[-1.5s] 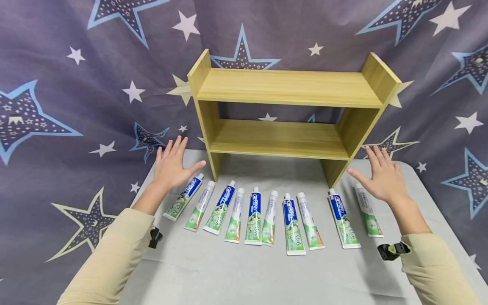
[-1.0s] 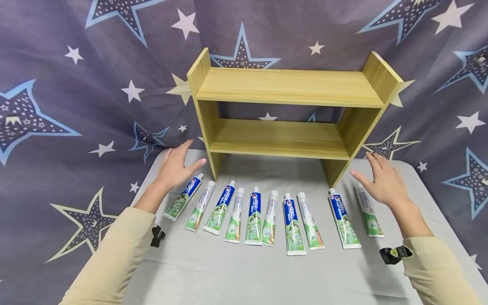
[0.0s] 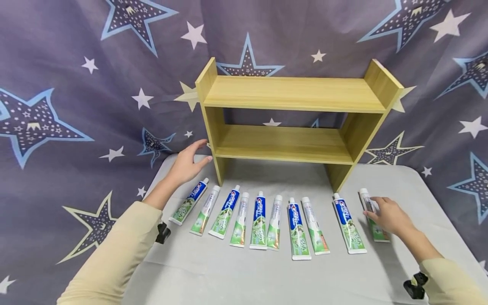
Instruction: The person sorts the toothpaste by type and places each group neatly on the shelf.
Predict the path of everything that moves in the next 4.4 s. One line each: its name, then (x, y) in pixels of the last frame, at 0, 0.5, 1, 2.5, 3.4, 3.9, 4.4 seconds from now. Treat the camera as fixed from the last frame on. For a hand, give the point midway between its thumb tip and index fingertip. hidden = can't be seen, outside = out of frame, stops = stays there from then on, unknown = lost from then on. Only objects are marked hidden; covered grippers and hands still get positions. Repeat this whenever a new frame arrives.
left hand: (204, 149) (206, 144) (206, 138) (206, 131) stops

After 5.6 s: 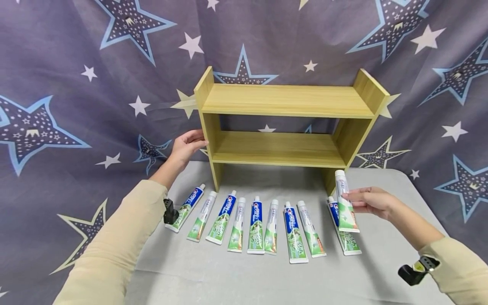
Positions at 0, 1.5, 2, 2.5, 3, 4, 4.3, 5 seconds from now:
white and green toothpaste tube: (345, 202) (344, 168) (349, 153) (346, 126) (342, 103) (334, 96) stops
right hand: (337, 196) (338, 161) (343, 146) (337, 120) (333, 97) (333, 93) stops

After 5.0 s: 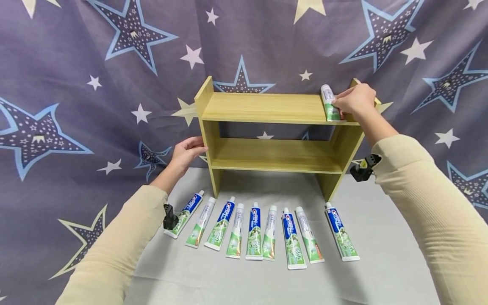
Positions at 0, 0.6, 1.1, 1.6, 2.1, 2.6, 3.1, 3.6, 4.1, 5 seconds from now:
right hand: (331, 100) (332, 98) (347, 133) (347, 171) (345, 195) (338, 216) (336, 226) (333, 228) (332, 229) unknown

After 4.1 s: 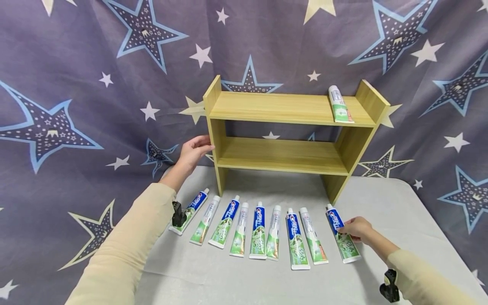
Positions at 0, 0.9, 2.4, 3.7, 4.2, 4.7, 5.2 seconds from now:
blue and green toothpaste tube: (342, 235) hidden (323, 197) (323, 174) (322, 160) (321, 157) (320, 154)

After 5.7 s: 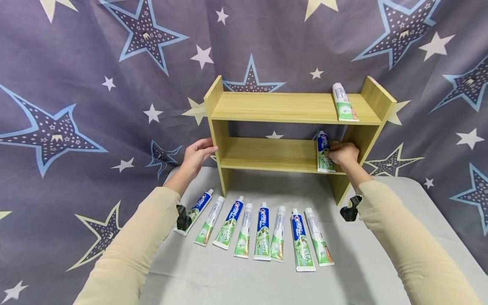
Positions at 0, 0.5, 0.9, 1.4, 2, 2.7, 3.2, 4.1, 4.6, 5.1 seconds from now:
white and green toothpaste tube: (319, 238) (319, 238) (319, 238) (319, 238) (319, 238) (319, 238) (320, 238) (323, 230) (322, 225) (322, 216)
right hand: (323, 151) (322, 157) (322, 178) (321, 204) (315, 224) (311, 232) (313, 231) (314, 223) (312, 216) (313, 207)

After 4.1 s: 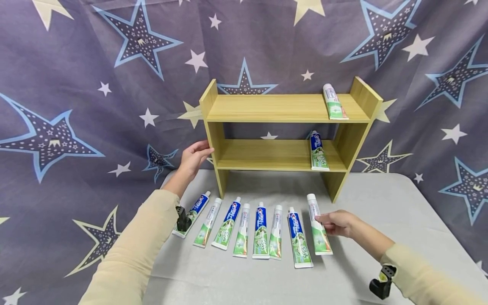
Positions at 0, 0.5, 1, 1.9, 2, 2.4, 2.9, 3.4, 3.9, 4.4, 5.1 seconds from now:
white and green toothpaste tube: (318, 226) (317, 221) (316, 211) (321, 188) (321, 185) (326, 168) (328, 137) (325, 111) (318, 99) (313, 104) (308, 102)
right hand: (309, 220) (307, 213) (307, 204) (313, 181) (313, 179) (317, 161) (317, 126) (314, 103) (314, 96) (307, 100) (304, 100)

